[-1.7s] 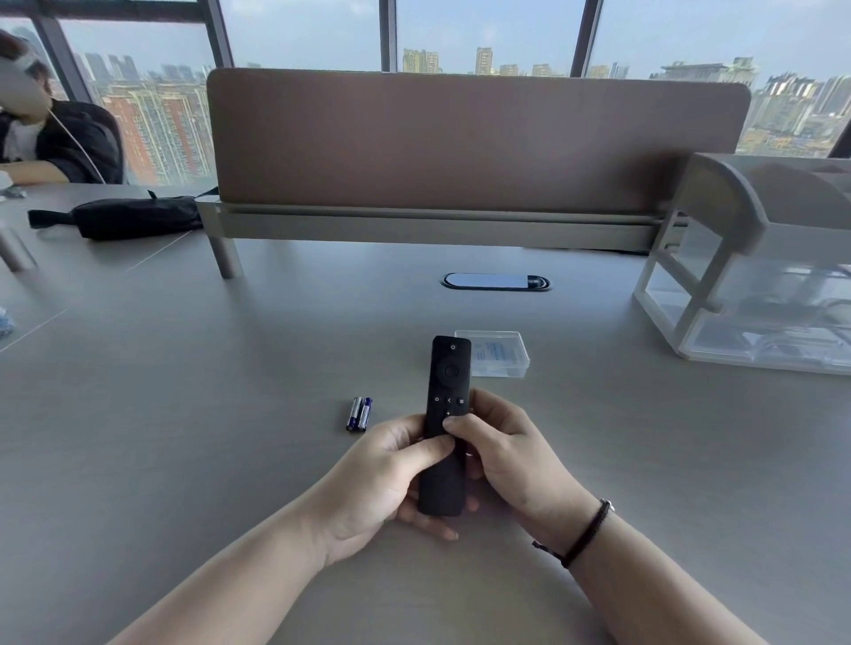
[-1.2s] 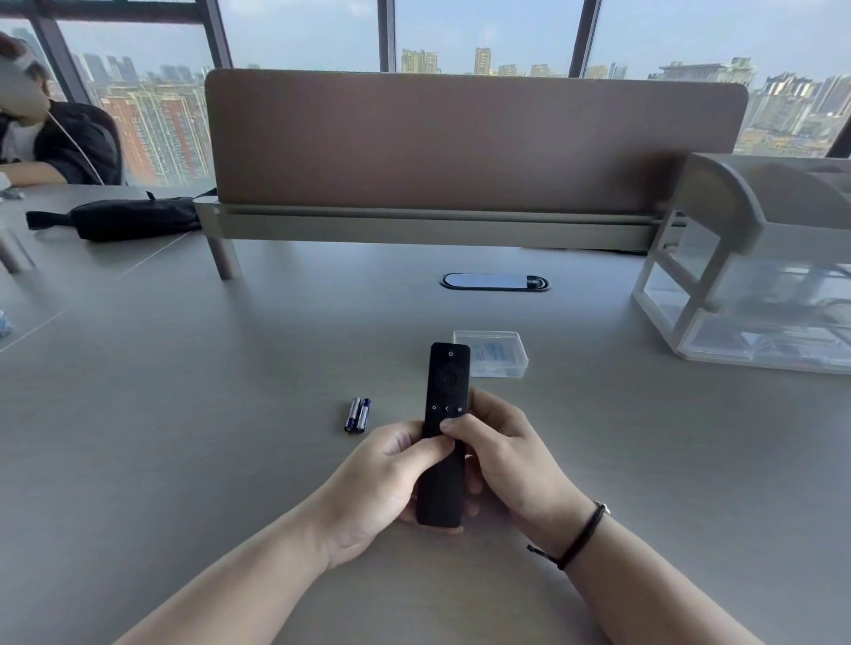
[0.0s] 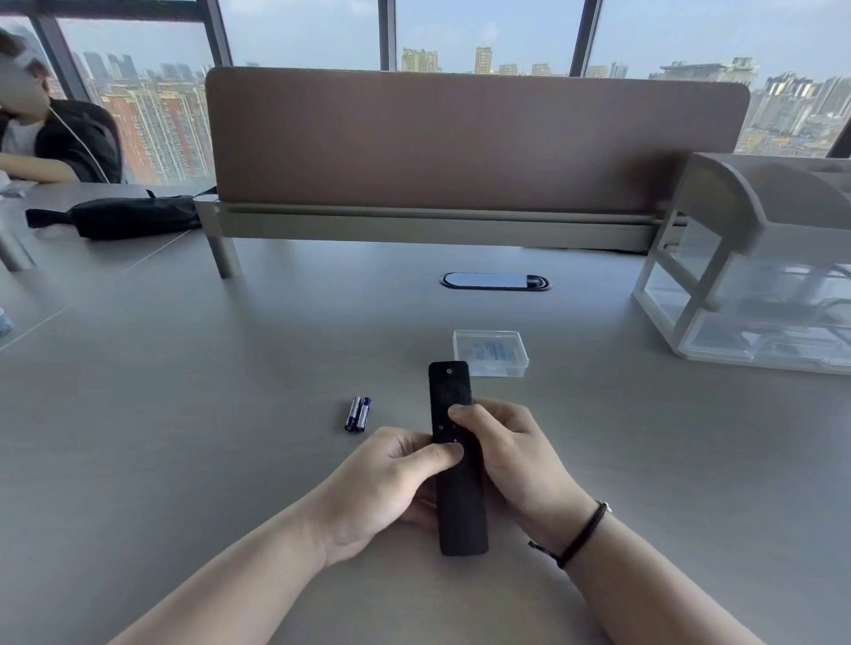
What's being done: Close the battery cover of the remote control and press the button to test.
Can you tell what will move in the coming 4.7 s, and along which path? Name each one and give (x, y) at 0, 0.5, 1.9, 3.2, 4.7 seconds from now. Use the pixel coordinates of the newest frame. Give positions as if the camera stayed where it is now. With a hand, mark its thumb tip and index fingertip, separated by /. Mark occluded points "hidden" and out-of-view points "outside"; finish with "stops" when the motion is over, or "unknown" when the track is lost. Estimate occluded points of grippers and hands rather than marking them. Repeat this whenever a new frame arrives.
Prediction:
black remote control: (456, 455) (449, 444) (443, 486) (436, 486) (259, 393)
left hand: (458, 446)/(477, 474) (436, 424)/(466, 452) (449, 428)/(476, 467) (435, 407)/(456, 448) (300, 374)/(280, 372)
right hand: (449, 404)/(462, 448) (453, 417)/(426, 427) (441, 404)/(427, 433) (439, 422)/(431, 449) (446, 414)/(436, 421)

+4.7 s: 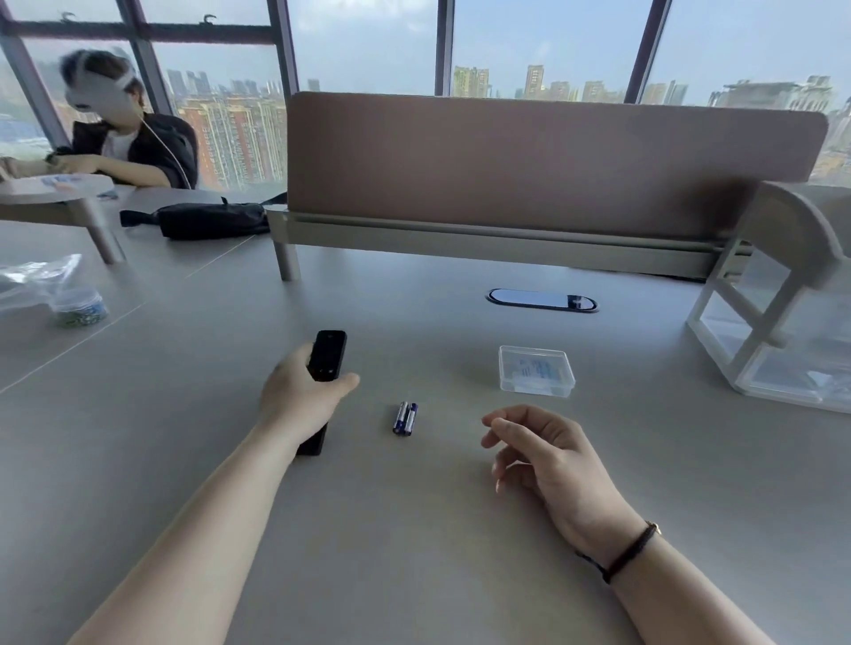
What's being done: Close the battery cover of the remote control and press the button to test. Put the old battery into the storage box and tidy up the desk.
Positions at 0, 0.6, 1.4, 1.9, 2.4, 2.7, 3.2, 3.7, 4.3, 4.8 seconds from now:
pair of dark blue batteries: (406, 418) (406, 418) (408, 400) (409, 390) (422, 403) (417, 400) (425, 407) (436, 419) (453, 450) (467, 476)
small clear plastic storage box: (536, 371) (536, 371) (536, 371) (502, 401) (481, 410) (477, 411) (489, 417) (511, 423) (479, 452) (481, 442)
left hand: (356, 375)/(337, 372) (432, 400)/(403, 366) (414, 408)/(430, 402) (438, 364)/(448, 386) (471, 402)/(472, 406) (469, 420)/(464, 413) (489, 431)/(484, 409) (500, 463)/(489, 390) (475, 432)/(484, 439) (477, 445)/(493, 422)
right hand: (492, 425)/(483, 431) (518, 406)/(514, 408) (488, 422)/(515, 363) (498, 412)/(500, 391) (480, 416)/(475, 394) (475, 418)/(469, 393) (490, 403)/(484, 392) (532, 367)/(518, 403) (491, 393)/(495, 435) (502, 387)/(495, 421)

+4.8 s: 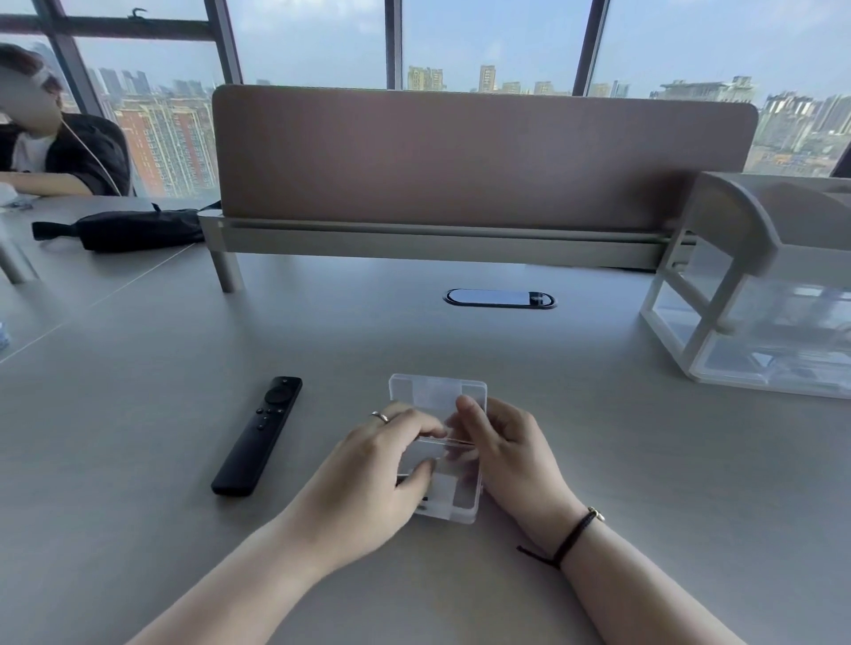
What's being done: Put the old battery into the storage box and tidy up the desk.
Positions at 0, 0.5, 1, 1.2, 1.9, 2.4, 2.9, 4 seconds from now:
black remote control: (259, 434) (259, 434) (259, 434) (259, 434) (259, 434) (259, 434) (259, 434) (343, 454)
pair of dark blue batteries: (423, 501) (428, 466) (424, 447) (423, 440) hidden hidden hidden hidden
small clear plastic storage box: (439, 459) (443, 462) (444, 438) (443, 443) (441, 448) (443, 387) (452, 368) (453, 370)
left hand: (434, 463)/(450, 437) (418, 418)/(403, 364) (444, 478)/(415, 404) (442, 470)/(417, 433) (445, 486)/(412, 461) (425, 451)/(415, 395) (419, 441)/(407, 396) (381, 421)/(356, 390)
right hand: (459, 397)/(453, 434) (465, 391)/(453, 428) (457, 406)/(443, 403) (447, 422)/(448, 423) (425, 489)/(435, 457) (460, 409)/(441, 379) (465, 390)/(448, 361) (478, 398)/(487, 350)

